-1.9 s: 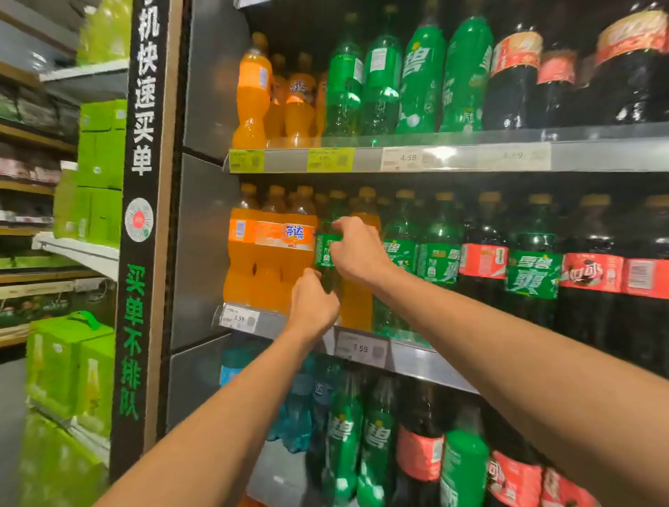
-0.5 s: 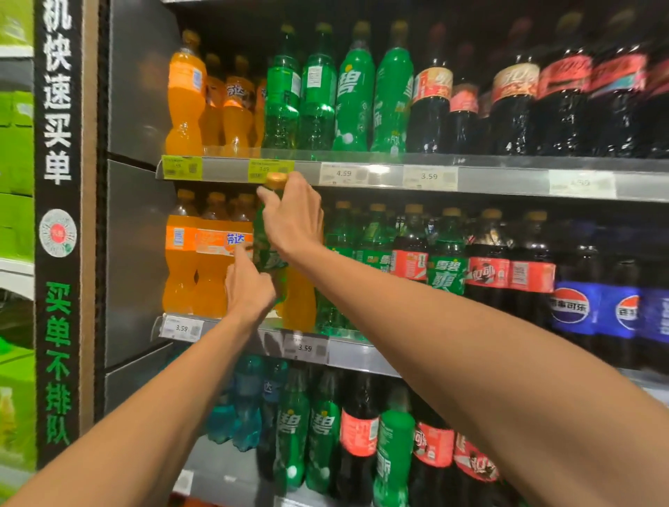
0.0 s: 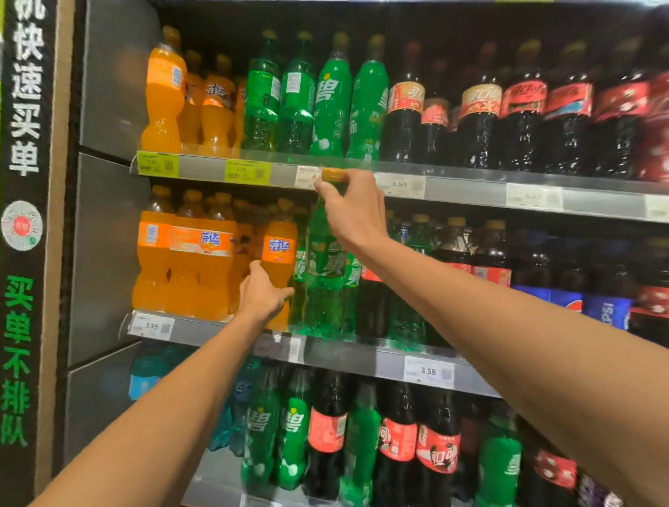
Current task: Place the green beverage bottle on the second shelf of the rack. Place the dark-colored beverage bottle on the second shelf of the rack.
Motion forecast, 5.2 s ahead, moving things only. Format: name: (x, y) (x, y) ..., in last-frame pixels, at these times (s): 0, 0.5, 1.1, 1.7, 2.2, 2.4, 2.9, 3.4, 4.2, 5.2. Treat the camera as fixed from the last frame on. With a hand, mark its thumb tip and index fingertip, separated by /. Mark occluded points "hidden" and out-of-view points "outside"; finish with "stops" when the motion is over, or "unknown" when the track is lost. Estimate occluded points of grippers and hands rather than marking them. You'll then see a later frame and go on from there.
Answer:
green Sprite bottle with yellow cap: (327, 256) (349, 276) (357, 267) (314, 260) (321, 272) (320, 275) (315, 267) stops
orange Fanta bottle: (278, 263) (264, 258) (249, 260) stops
green Sprite bottle with yellow cap: (310, 259) (310, 259) (316, 262) (285, 257) (279, 260) stops
cola bottle with red label: (371, 280) (371, 280) (371, 280) (371, 280) (371, 280) (371, 280) (371, 280) (419, 282) (491, 269) (455, 282)
green Sprite bottle with yellow cap: (411, 287) (411, 287) (411, 287) (411, 287) (411, 287) (411, 287) (411, 287) (411, 287) (389, 272) (383, 277)
left hand: (295, 289)/(264, 267) (264, 280)/(247, 247) (331, 269)/(296, 237) (292, 262)/(268, 229) (314, 273)/(297, 226) (313, 271)/(298, 230) (326, 272)/(307, 226) (386, 264)/(374, 247) (414, 282)/(391, 255) (406, 281)/(364, 263)
right hand: (315, 175)/(321, 187) (350, 200)/(360, 217) (359, 191)/(363, 209) (320, 195)/(321, 201) (326, 213)/(329, 206) (321, 233)/(333, 208) (406, 240)/(401, 221) (377, 234)/(390, 236) (430, 236)/(446, 217) (425, 246)/(439, 241)

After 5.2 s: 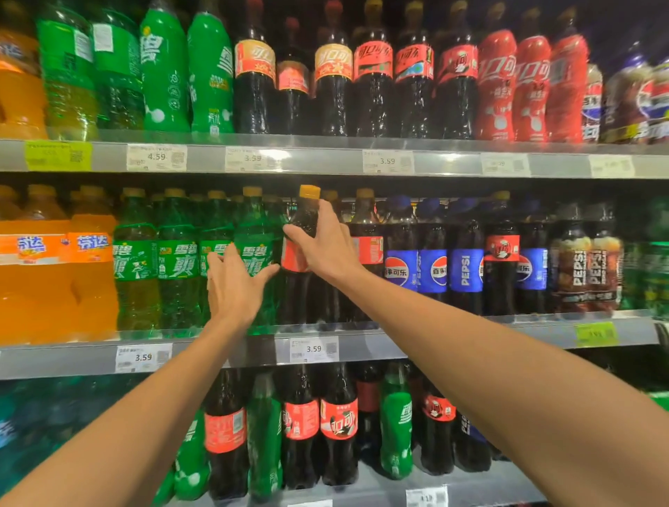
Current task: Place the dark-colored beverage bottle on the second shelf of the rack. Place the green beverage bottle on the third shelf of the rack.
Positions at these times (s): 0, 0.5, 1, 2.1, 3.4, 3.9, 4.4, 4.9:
green Sprite bottle with black cap: (396, 420) (396, 420) (396, 420) (396, 420) (394, 424) (401, 427) (374, 428) (280, 477)
left hand: (277, 263)/(232, 249) (277, 255)/(235, 225) (293, 261)/(287, 245) (309, 326)/(299, 281) (349, 426)/(328, 391) (351, 444)/(312, 400) (289, 400)/(253, 350) (243, 481)/(214, 443)
right hand: (286, 224)/(305, 216) (279, 222)/(298, 219) (296, 240)/(291, 210) (361, 277)/(330, 236) (379, 412)/(407, 387) (388, 435)/(401, 384) (364, 443)/(371, 377) (280, 491)/(286, 419)

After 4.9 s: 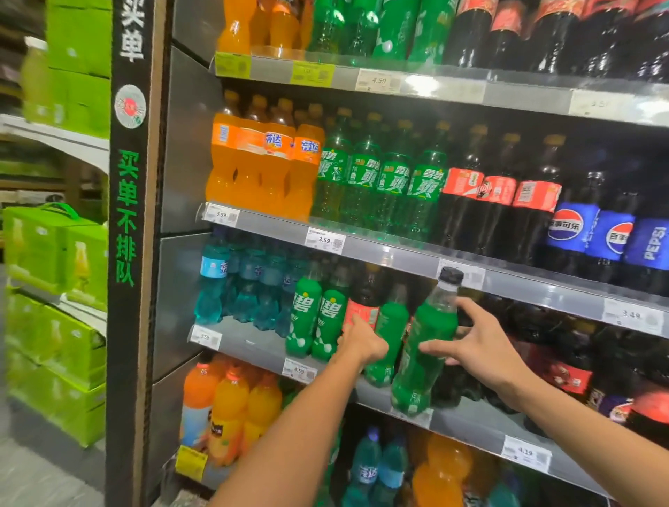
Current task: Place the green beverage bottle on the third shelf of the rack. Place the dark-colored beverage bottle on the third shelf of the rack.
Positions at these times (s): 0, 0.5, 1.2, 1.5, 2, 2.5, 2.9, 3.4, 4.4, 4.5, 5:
green Sprite bottle with black cap: (428, 343) (300, 303) (276, 297) (281, 298) (282, 288) (282, 299) stops
cola bottle with red label: (362, 312) (362, 312) (362, 312) (362, 312) (358, 321) (357, 318) (388, 322) (501, 368) (508, 363) (510, 363) (520, 365)
cola bottle with red label: (458, 345) (458, 345) (458, 345) (458, 345) (458, 345) (458, 345) (458, 345) (458, 345) (463, 346) (464, 344) (483, 351)
left hand: (382, 348)/(358, 319) (311, 339)/(297, 314) (291, 317)/(268, 301) (285, 326)/(271, 303) (303, 307)/(274, 274) (358, 314)/(348, 290) (390, 351)/(393, 297) (449, 383)/(444, 335) (477, 347)/(459, 323) (484, 350)/(458, 322) (497, 359)/(464, 333)
right hand: (423, 354)/(435, 309) (284, 318)/(304, 285) (369, 326)/(362, 315) (363, 302)/(375, 288) (345, 304)/(371, 296) (348, 311)/(373, 291) (375, 325)/(404, 297) (486, 356)/(520, 323) (501, 341)/(532, 340) (504, 341)/(535, 341) (514, 346)/(542, 342)

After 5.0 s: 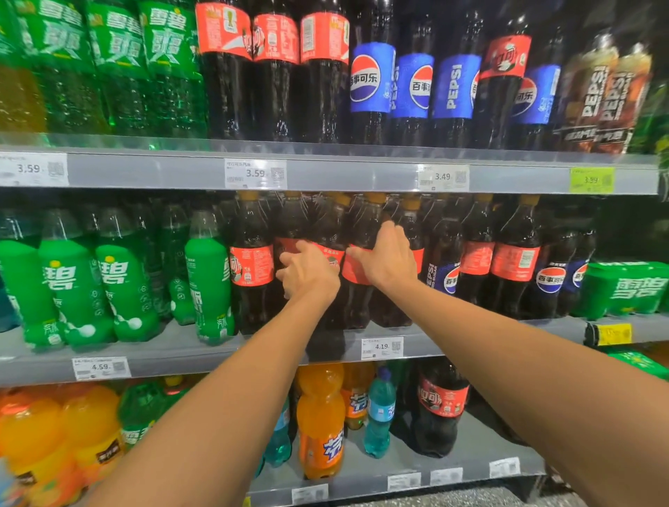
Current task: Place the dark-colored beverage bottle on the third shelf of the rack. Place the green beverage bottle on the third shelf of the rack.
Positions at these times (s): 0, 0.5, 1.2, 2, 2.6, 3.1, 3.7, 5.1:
cola bottle with red label: (252, 264) (252, 264) (261, 270) (278, 266) (289, 264) stops
green Sprite bottle with black cap: (209, 278) (209, 278) (209, 278) (209, 278) (199, 276) (199, 277) (158, 271) (163, 274)
blue Fanta bottle: (280, 439) (280, 439) (280, 439) (280, 439) (280, 439) (280, 439) (280, 439) (272, 424)
left hand: (335, 266)/(300, 249) (347, 262)/(320, 261) (289, 251)/(249, 227) (244, 244)/(235, 236) (76, 278)/(23, 257) (117, 262)/(70, 226) (116, 277)/(94, 239) (249, 417)/(239, 390)
right hand: (349, 246)/(377, 232) (359, 248)/(384, 226) (365, 257)/(381, 220) (279, 267)/(274, 234) (186, 281)/(234, 248) (176, 284)/(219, 248) (139, 285)/(186, 249) (264, 412)/(272, 387)

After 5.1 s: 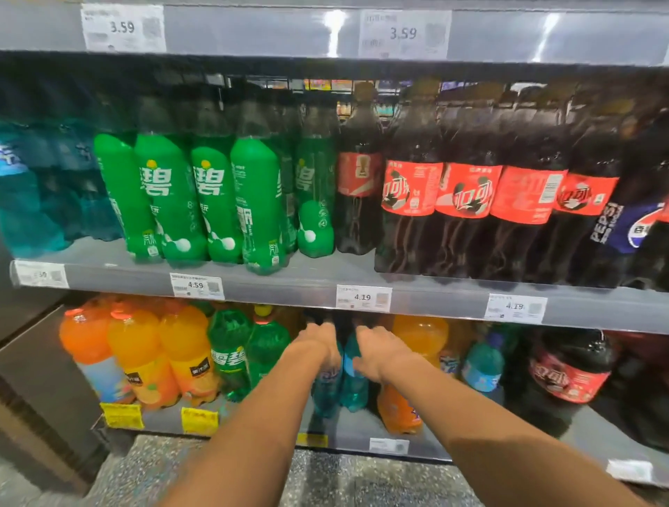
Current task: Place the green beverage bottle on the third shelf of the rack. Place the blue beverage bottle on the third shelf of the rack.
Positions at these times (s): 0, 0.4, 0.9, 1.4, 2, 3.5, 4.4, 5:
blue Fanta bottle: (327, 382) (326, 393) (275, 384) outside (12, 185) (56, 211) (40, 175) (40, 175)
blue Fanta bottle: (355, 371) (354, 379) (325, 377) (41, 199) (55, 175) (102, 210) (90, 178) (90, 178)
left hand: (337, 360)/(325, 331) (338, 351)/(326, 337) (285, 328)/(265, 302) outside outside (69, 153)/(46, 138) (122, 227)/(118, 203) (139, 219)/(114, 199)
right hand: (354, 359)/(360, 333) (363, 357)/(357, 341) (309, 328)/(308, 320) outside (4, 103)/outside (87, 161)/(74, 124) (118, 137)/(94, 85) (128, 166)/(111, 112)

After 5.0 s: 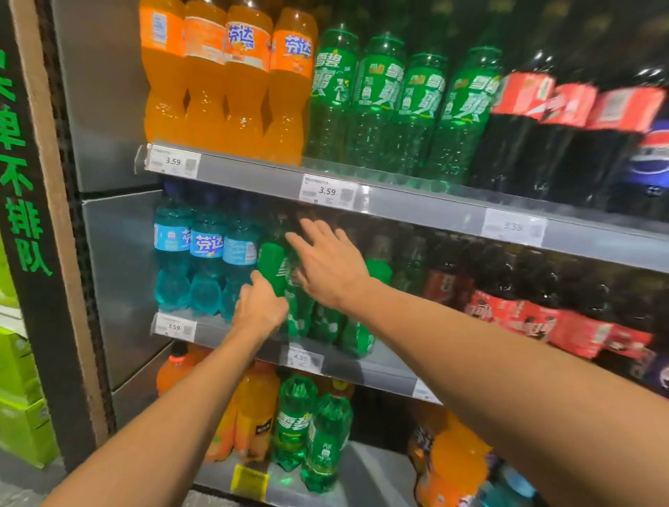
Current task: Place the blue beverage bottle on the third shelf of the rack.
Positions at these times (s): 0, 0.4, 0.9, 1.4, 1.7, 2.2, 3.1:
cola bottle with red label: (580, 333) (580, 333) (580, 333) (580, 333) (580, 333) (586, 335) (520, 321)
cola bottle with red label: (537, 322) (537, 322) (537, 322) (537, 322) (537, 322) (537, 323) (472, 310)
cola bottle with red label: (495, 310) (495, 310) (495, 310) (495, 310) (498, 312) (495, 313) (430, 299)
left hand: (279, 301)/(258, 281) (360, 274)/(331, 227) (454, 334)/(428, 306) (530, 369)/(485, 316) (522, 336)/(475, 301) (515, 335)/(482, 311) (449, 322)/(415, 299)
right hand: (297, 270)/(291, 230) (393, 300)/(385, 247) (517, 369)/(501, 340) (570, 407)/(578, 368) (578, 371)/(611, 354) (562, 350)/(598, 348) (505, 340)/(530, 333)

